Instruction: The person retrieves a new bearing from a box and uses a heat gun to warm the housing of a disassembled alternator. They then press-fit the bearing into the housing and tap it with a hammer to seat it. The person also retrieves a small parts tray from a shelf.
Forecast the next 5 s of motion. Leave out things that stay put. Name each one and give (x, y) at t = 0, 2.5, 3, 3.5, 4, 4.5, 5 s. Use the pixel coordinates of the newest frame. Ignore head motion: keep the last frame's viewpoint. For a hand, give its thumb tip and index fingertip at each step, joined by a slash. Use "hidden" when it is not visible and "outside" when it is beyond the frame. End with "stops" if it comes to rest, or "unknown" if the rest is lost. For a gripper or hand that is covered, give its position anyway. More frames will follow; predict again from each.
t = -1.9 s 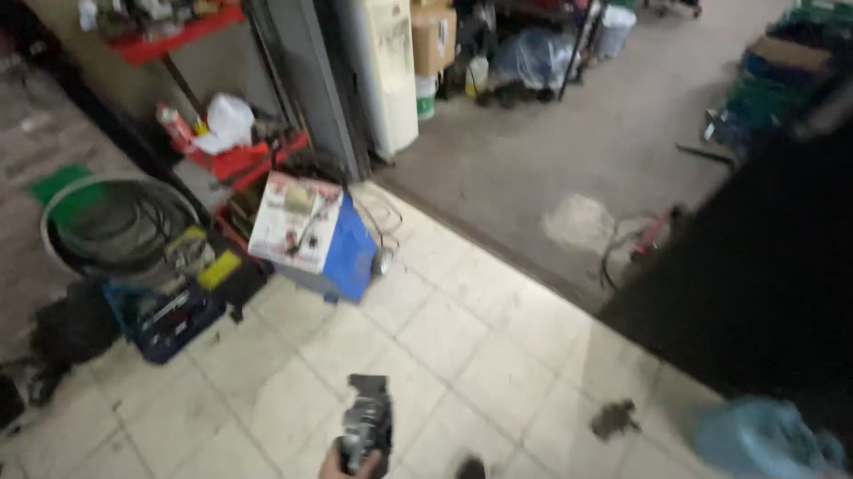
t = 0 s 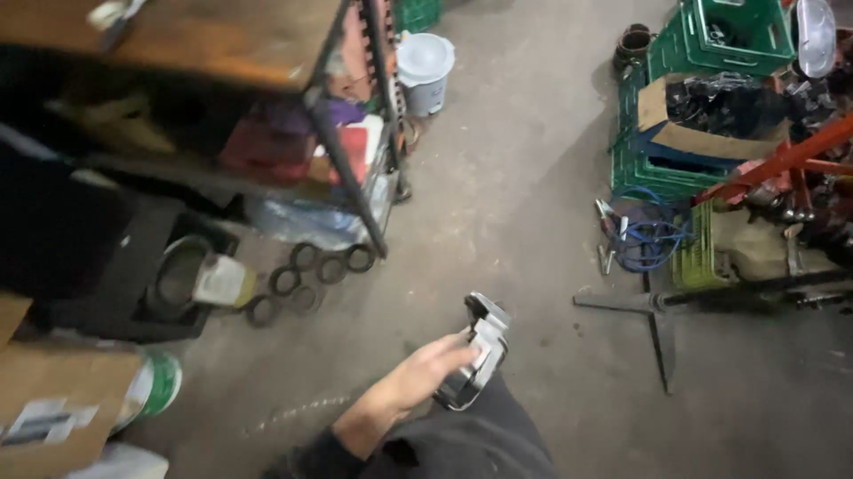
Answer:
silver alternator housing: (473, 353) hidden hidden outside outside outside outside

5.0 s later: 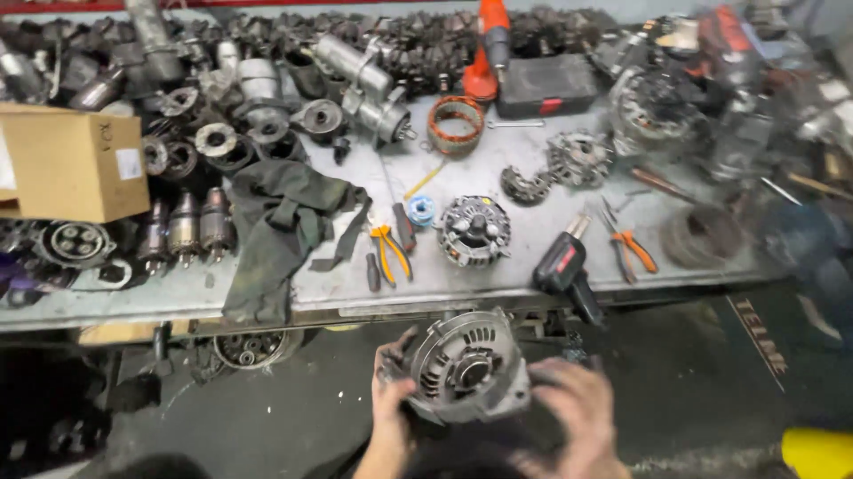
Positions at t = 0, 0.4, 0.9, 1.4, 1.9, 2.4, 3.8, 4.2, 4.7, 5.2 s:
silver alternator housing: (464, 366) (409, 302) (391, 281) (328, 318) (309, 320) (277, 299) (267, 298) (270, 321) (296, 278) (332, 250)
yellow-handled cutting pliers: (388, 249) (388, 249) (388, 249) (388, 249) (388, 249) (388, 249) (376, 224) (378, 201) (371, 217) (378, 202)
long screwdriver with black and red handle: (401, 220) (401, 220) (401, 220) (401, 220) (401, 220) (401, 220) (401, 220) (396, 194) (389, 183) (401, 187)
short dark-handled screwdriver: (373, 270) (373, 270) (373, 270) (373, 270) (373, 270) (373, 270) (365, 236) (351, 202) stops
left hand: (408, 382)/(402, 355) (355, 322)/(402, 305) (337, 293)/(383, 306) (286, 292)/(306, 290) (273, 297)/(294, 295) (241, 303)/(248, 297) (232, 327)/(229, 321) (233, 356)/(229, 349) (275, 308)/(263, 299) (328, 294)/(312, 283)
right hand: (506, 446)/(541, 388) (478, 294)/(473, 268) (466, 292)/(462, 294) (404, 326)/(403, 287) (393, 330)/(398, 286) (402, 323)/(414, 293) (381, 254)/(381, 241) (361, 247)/(364, 209) (378, 224)/(355, 200) (410, 223)/(398, 202)

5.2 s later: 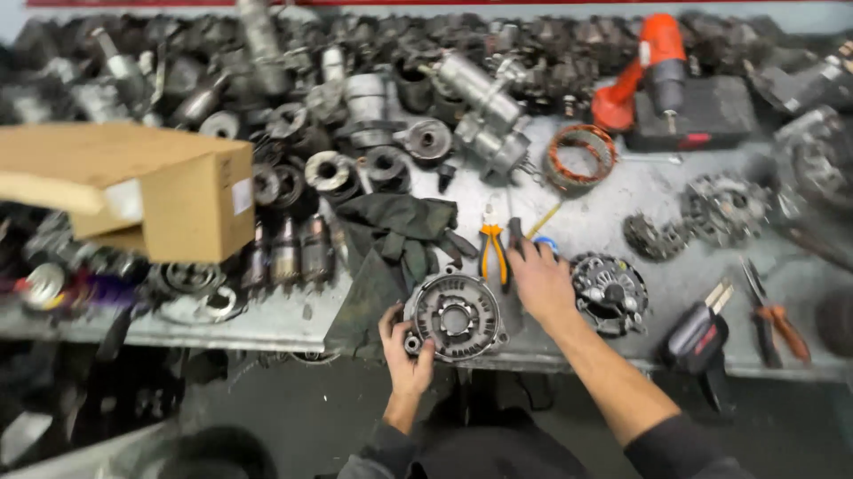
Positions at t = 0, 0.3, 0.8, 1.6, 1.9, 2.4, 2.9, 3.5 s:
open cardboard box: (160, 197) (160, 197) (160, 197) (187, 195) (173, 182) (164, 196) stops
white plastic bag: (119, 203) (119, 203) (119, 203) (57, 204) (19, 204) (213, 344) (269, 348) (117, 198)
left hand: (435, 350)/(417, 335) (429, 352)/(403, 328) (280, 378)/(268, 373) (151, 205)/(147, 186) (29, 186)/(64, 175) (249, 364)/(251, 331) (302, 411)/(307, 386) (235, 390)/(235, 381)
right hand: (525, 275)/(513, 250) (508, 288)/(509, 257) (465, 333)/(461, 303) (204, 287)/(199, 250) (141, 277)/(163, 189) (198, 395)/(229, 335) (213, 412)/(237, 336) (147, 223)/(143, 211)

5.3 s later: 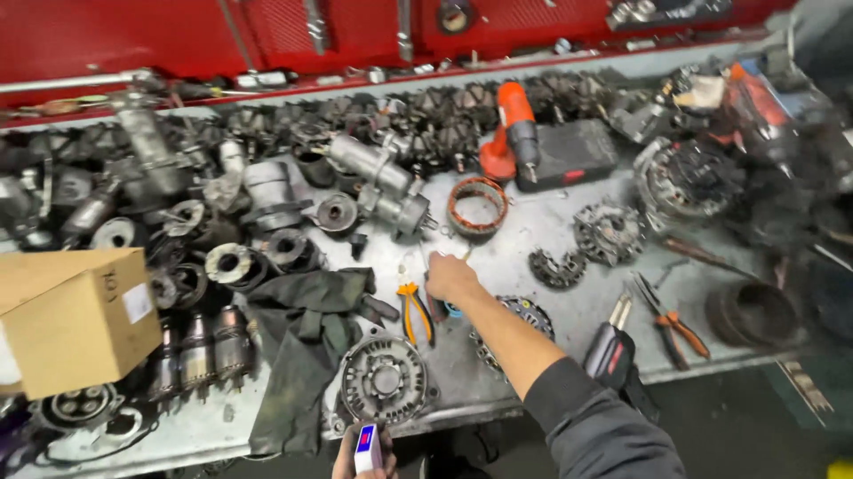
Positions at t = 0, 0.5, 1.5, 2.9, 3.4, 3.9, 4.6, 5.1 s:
long screwdriver with black and red handle: (435, 301) (468, 303) outside outside outside outside outside outside
small blue and white bearing box: (367, 448) (371, 416) (378, 338) (403, 333) (405, 340) (417, 371) (421, 395) (516, 436)
left hand: (351, 432)/(376, 426) (350, 447)/(354, 394) (262, 356)/(323, 355) (298, 346)/(320, 360) (311, 352)/(324, 371) (339, 397)/(348, 395) outside/(398, 425) outside
right hand: (433, 282)/(437, 271) (466, 322)/(476, 318) outside outside outside outside outside outside

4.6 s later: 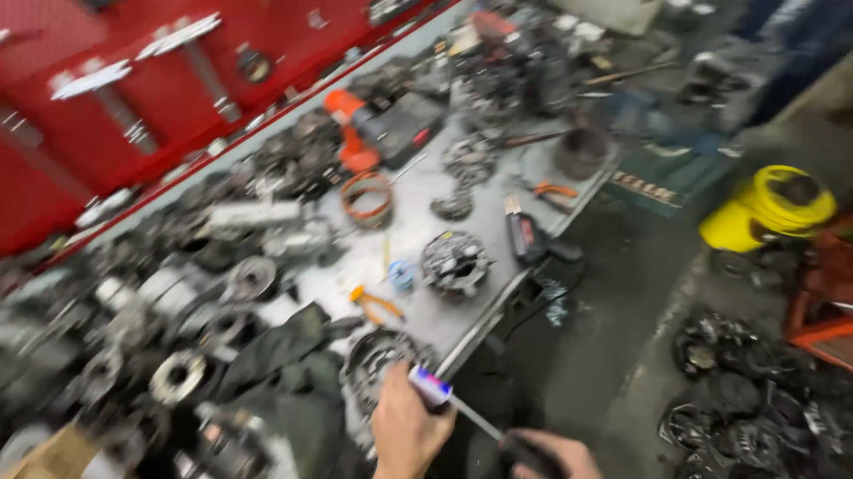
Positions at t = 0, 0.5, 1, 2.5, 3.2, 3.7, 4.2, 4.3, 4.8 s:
long screwdriver with black and red handle: (507, 442) (576, 414) (748, 407) (596, 136) stops
small blue and white bearing box: (431, 386) (533, 353) (602, 371) (574, 264) (476, 242) (400, 225) stops
plastic-wrapped bearing: hidden hidden hidden hidden hidden (598, 313) (509, 399) (499, 397) (477, 339)
left hand: (452, 400)/(418, 366) (595, 339)/(591, 306) (707, 368)/(720, 349) (638, 195)/(622, 185) (635, 293)/(618, 278) (586, 241)/(525, 238) (502, 376)/(497, 365) (491, 382)/(490, 369) (451, 327)/(473, 320)
right hand: (520, 463)/(513, 438) (595, 430)/(590, 421) (755, 419)/(766, 404) (647, 162)/(638, 152) (617, 293)/(624, 309) (603, 298)/(590, 318) (552, 220)/(557, 198) (549, 214)/(550, 187) (551, 205)/(561, 185)

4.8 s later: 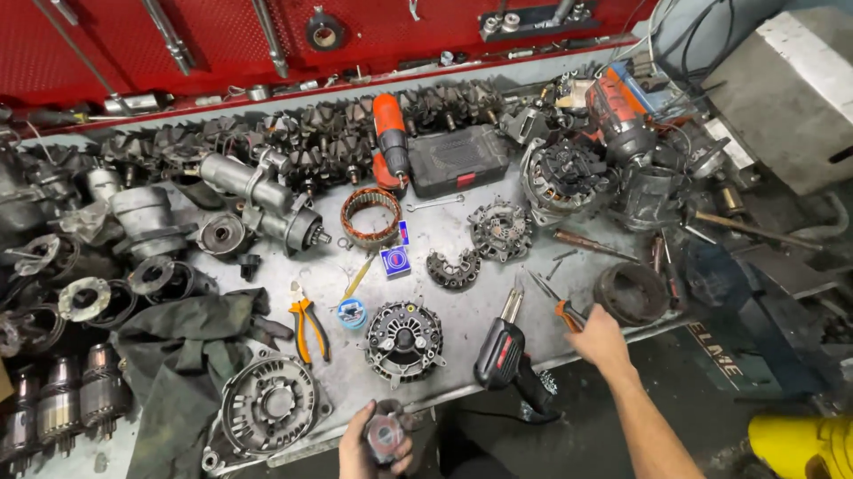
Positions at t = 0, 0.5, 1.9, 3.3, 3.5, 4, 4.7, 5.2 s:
plastic-wrapped bearing: (384, 434) (387, 440) outside outside outside (254, 471) (365, 474) (380, 455)
orange-handled needle-nose pliers: (564, 310) (628, 321) outside outside outside (761, 404) (552, 264) (538, 311)
left hand: (367, 405)/(395, 410) (375, 406)/(401, 412) (319, 478)/(378, 471) outside outside (235, 463)/(261, 450) (346, 459)/(368, 446) (360, 425)/(400, 406)
right hand: (567, 330)/(593, 315) (621, 349)/(627, 318) outside outside outside (760, 375)/(732, 381) (547, 254)/(556, 254) (392, 474)/(381, 448)

